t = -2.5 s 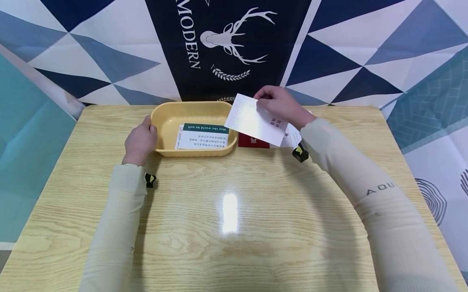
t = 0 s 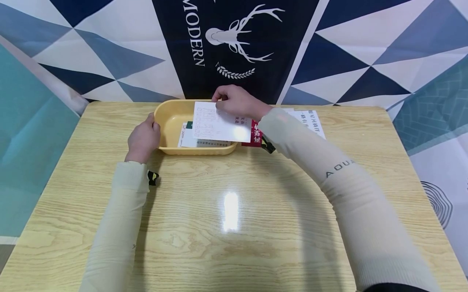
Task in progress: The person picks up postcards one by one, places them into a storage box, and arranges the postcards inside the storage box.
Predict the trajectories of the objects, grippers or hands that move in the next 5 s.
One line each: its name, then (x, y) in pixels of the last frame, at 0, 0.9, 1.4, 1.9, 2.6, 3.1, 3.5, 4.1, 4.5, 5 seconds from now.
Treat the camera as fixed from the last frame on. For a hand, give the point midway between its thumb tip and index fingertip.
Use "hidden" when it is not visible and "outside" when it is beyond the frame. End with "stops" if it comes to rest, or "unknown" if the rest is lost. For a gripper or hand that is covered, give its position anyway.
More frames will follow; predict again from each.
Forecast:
white postcard with small red text: (222, 122) (212, 125) (209, 124) (206, 125) (206, 130) (205, 132) (204, 135) stops
right hand: (223, 104) (213, 108) (209, 107) (207, 108) (206, 115) (204, 120) (204, 125) (205, 128) stops

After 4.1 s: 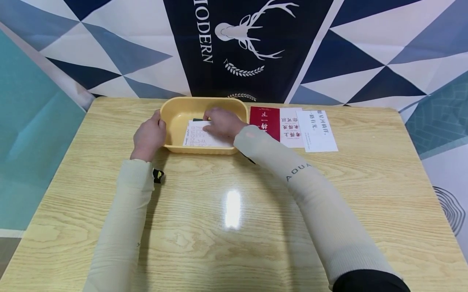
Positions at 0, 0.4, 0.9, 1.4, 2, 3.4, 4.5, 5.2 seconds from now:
right hand: (212, 126) (212, 127) (214, 129) (215, 123) (230, 111) (276, 101) (319, 113) (333, 128)

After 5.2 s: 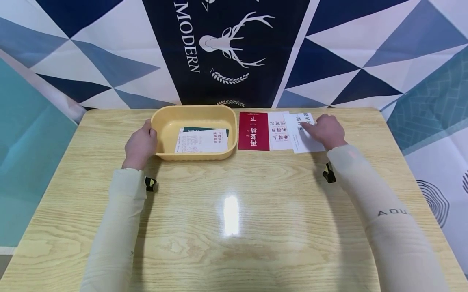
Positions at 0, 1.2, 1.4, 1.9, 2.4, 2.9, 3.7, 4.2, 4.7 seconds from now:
white postcard with large dark Chinese characters: (306, 133) (305, 133) (305, 133) (304, 132) (305, 131) (305, 129) (300, 128) (293, 128) (286, 126)
right hand: (317, 129) (312, 135) (313, 134) (314, 133) (319, 126) (326, 125) (323, 119) (313, 115) (304, 112)

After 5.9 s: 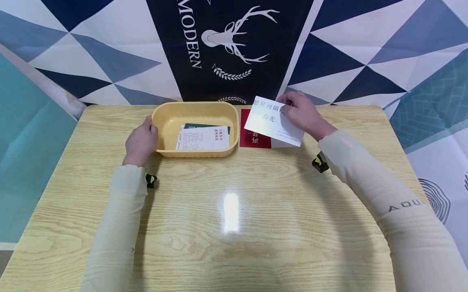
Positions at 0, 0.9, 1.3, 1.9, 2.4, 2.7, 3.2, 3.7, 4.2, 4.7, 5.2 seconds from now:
white postcard with large dark Chinese characters: (276, 122) (261, 121) (255, 120) (246, 119) (239, 120) (236, 119) (227, 120) (221, 121) (213, 121) (208, 122) (207, 124)
right hand: (289, 104) (273, 103) (265, 102) (256, 101) (248, 102) (244, 102) (235, 102) (228, 104) (220, 103) (214, 105) (212, 107)

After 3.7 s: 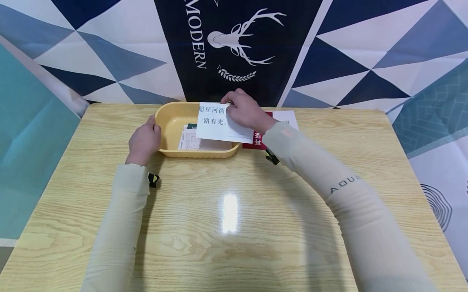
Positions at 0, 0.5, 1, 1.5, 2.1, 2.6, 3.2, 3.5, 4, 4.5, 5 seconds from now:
white postcard with large dark Chinese characters: (225, 122) (217, 122) (212, 123) (210, 125) (208, 130) (205, 134) (205, 136) stops
right hand: (233, 105) (224, 104) (218, 106) (216, 108) (213, 114) (209, 120) (208, 124) (208, 126) (208, 128) stops

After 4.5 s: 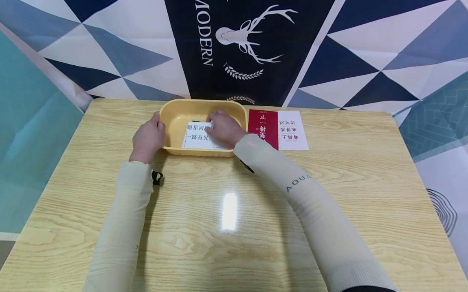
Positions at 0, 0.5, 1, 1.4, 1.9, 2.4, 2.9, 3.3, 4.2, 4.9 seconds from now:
right hand: (214, 126) (216, 128) (216, 128) (218, 126) (224, 118) (234, 108) (250, 104) (272, 103) (308, 116) (313, 131)

